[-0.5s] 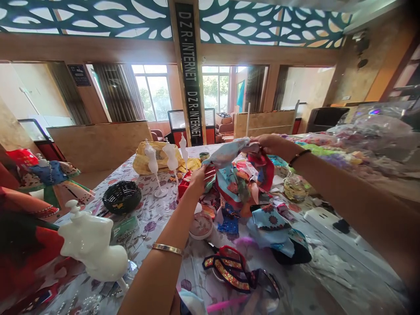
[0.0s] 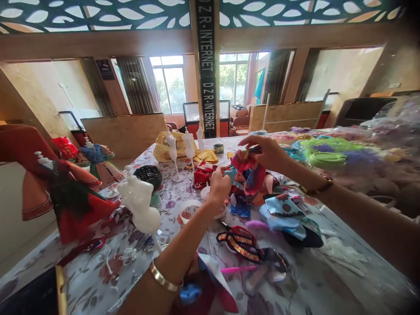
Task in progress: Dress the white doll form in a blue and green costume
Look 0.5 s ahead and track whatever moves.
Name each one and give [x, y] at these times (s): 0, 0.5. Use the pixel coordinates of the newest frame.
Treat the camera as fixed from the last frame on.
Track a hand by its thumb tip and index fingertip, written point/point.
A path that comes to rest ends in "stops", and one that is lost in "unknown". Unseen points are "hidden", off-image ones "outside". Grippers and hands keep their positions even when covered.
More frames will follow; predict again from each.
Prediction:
multicolored patchwork doll skirt: [247, 177] [248, 203]
red, blue and white doll garment: [205, 284] [200, 293]
left hand: [228, 174]/[229, 169] [198, 276]/[203, 259]
right hand: [253, 154]/[239, 147] [251, 178]/[242, 176]

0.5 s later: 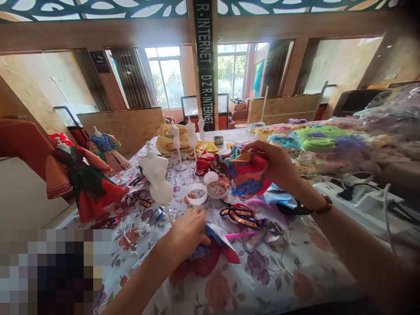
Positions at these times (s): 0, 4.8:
multicolored patchwork doll skirt: [247, 175] [229, 180]
left hand: [205, 238]/[208, 225] [125, 207]/[130, 205]
right hand: [249, 154]/[241, 153] [228, 186]/[222, 185]

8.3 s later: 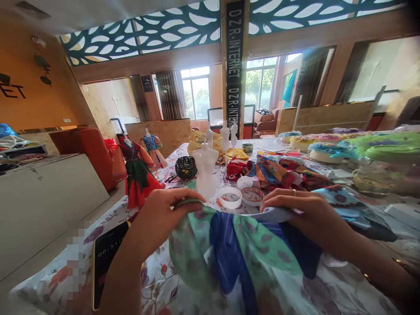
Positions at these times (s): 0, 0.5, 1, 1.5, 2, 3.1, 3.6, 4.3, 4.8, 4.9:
white doll form on a stand: [206, 171] [206, 171] [206, 171] [216, 164] [217, 165] [218, 164] [223, 166] [219, 168] stops
blue and green doll skirt: [240, 247] [226, 208] [219, 206] [220, 205] [222, 206] [226, 207] [227, 204] [225, 206] [229, 203] [229, 203]
left hand: [202, 205]/[205, 204] [185, 169]/[186, 172] [202, 163]/[200, 164] [205, 163]/[200, 166] [205, 163]/[203, 167] [227, 179]/[206, 164] [233, 183]/[209, 162] [226, 189]/[213, 170] stops
right hand: [278, 207]/[260, 214] [230, 167]/[235, 176] [216, 162]/[218, 170] [218, 164]/[212, 166] [219, 165]/[216, 170] [216, 167]/[215, 171] [224, 164]/[216, 163] [226, 164]/[219, 169] [237, 161]/[230, 166] [236, 159]/[229, 164]

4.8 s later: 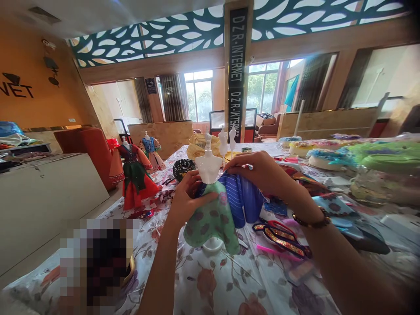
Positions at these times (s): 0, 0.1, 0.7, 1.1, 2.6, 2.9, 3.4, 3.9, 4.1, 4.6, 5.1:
blue and green doll skirt: [220, 210] [220, 210] [222, 212] [218, 212] [205, 215] [207, 213] [212, 209] [218, 213] [218, 215] [214, 218] [210, 221]
left hand: [218, 197]/[206, 176] [219, 197]/[207, 175] [203, 181]/[201, 174] [195, 180]/[187, 175] [179, 195]/[178, 190] [172, 184]/[170, 179] [190, 164]/[189, 163] [205, 159]/[211, 162] [223, 185]/[213, 163] [224, 191]/[213, 158] [214, 195]/[213, 153]
right hand: [230, 168]/[223, 172] [228, 166]/[221, 171] [229, 170]/[225, 174] [228, 174]/[226, 177] [235, 169]/[229, 174] [235, 170]/[229, 174] [224, 171]/[221, 174] [221, 171]/[213, 174] [220, 172]/[212, 171] [214, 177]/[213, 168] [211, 176]/[217, 161]

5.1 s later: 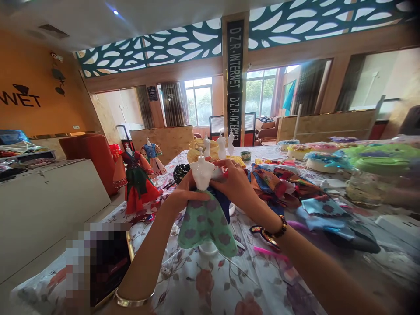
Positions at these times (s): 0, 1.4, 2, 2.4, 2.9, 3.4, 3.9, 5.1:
white doll form on a stand: [203, 179] [201, 178] [208, 179] [205, 179] [202, 178] [212, 170] [212, 168] [215, 160]
blue and green doll skirt: [207, 222] [204, 222] [206, 218] [207, 218] [201, 223] [184, 200] [155, 191] [194, 218]
left hand: [211, 198]/[210, 159] [209, 193]/[204, 167] [206, 199]/[205, 178] [205, 198]/[203, 182] [203, 198]/[200, 184] [165, 178]/[165, 181] [138, 184]/[137, 185] [198, 189]/[183, 198]
right hand: [208, 180]/[214, 166] [220, 186]/[208, 185] [224, 179]/[219, 184] [225, 183]/[213, 187] [204, 184]/[204, 181] [213, 172]/[214, 164] [214, 171]/[214, 164] [208, 228]/[211, 201]

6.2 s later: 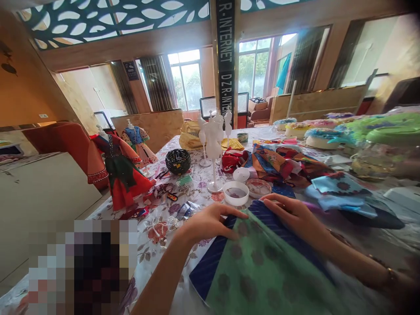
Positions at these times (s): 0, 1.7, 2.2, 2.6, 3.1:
blue and green doll skirt: [259, 267] [265, 280] [280, 268] [271, 268] [256, 257]
left hand: [240, 242]/[249, 220] [214, 242]/[239, 236] [230, 204]/[246, 195] [246, 273]/[241, 245] [278, 301]/[238, 233]
right hand: [262, 202]/[258, 206] [321, 254]/[328, 278] [331, 260]/[323, 261] unknown

